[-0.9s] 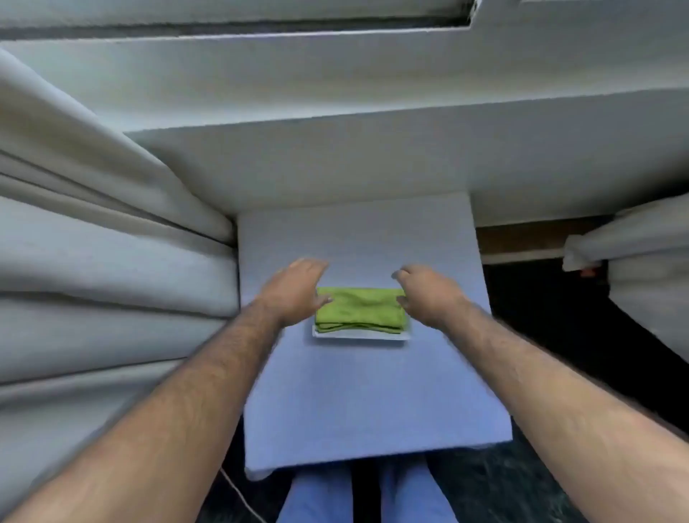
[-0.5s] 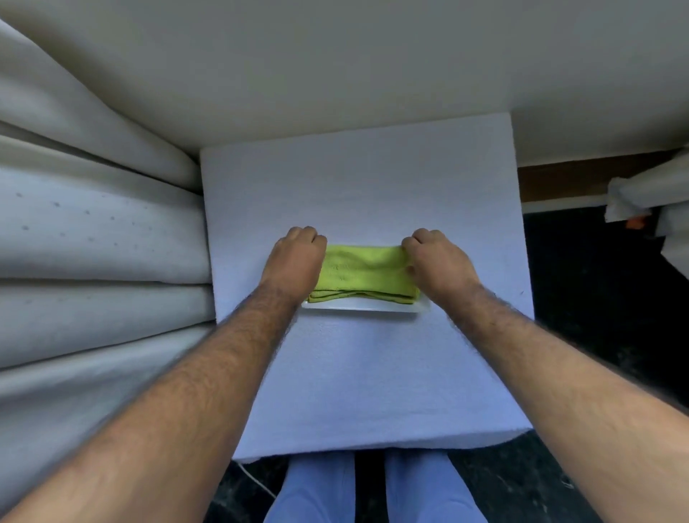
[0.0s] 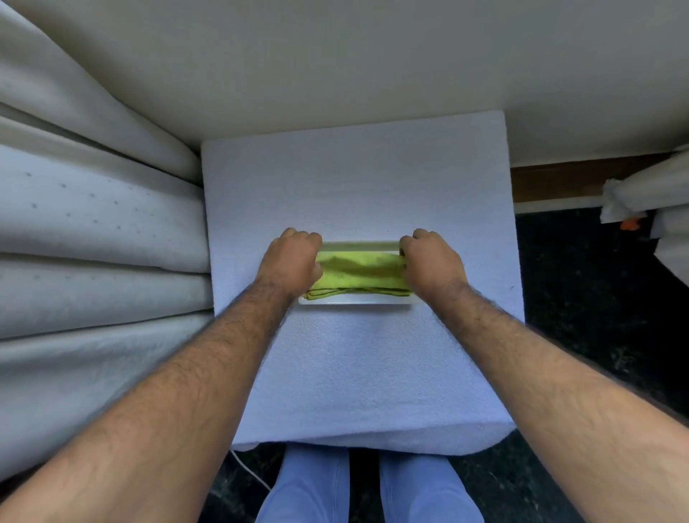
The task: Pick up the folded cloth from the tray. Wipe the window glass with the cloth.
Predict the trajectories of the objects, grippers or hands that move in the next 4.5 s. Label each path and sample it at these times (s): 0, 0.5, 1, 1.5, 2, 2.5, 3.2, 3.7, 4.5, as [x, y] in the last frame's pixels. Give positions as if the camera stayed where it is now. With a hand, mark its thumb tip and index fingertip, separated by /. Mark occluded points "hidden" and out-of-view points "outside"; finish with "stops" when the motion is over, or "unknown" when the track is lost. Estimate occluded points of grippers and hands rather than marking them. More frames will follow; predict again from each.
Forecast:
folded green cloth: [360, 273] [351, 138] hidden hidden hidden hidden hidden hidden hidden
left hand: [311, 260]/[311, 248] [219, 136]/[240, 123] unknown
right hand: [421, 259]/[408, 251] [505, 136]/[481, 125] unknown

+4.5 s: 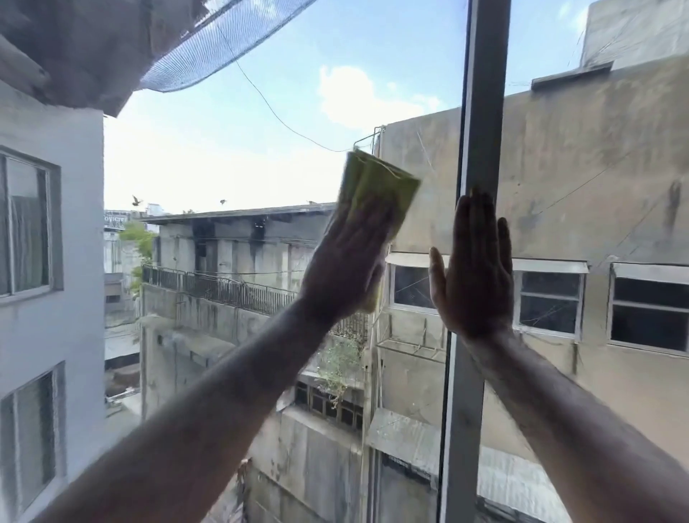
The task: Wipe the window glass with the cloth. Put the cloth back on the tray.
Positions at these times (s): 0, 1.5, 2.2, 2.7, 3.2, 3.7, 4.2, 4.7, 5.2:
folded green cloth: [366, 226] [224, 239] [385, 243] [259, 176] [320, 265] [321, 273] [334, 280] [308, 361] outside
left hand: [374, 242]/[391, 203] [247, 241]/[220, 204] [388, 275]/[405, 231] [286, 184]/[264, 141] [317, 255]/[329, 229] [297, 220]/[319, 194] [307, 241]/[300, 222] [246, 341]/[234, 345] outside
right hand: [442, 244]/[479, 198] [440, 243]/[478, 196] [428, 243]/[476, 197] [425, 244]/[476, 197] [427, 244]/[477, 198] [425, 245]/[476, 199] [356, 308]/[396, 224] [367, 351]/[369, 343] outside

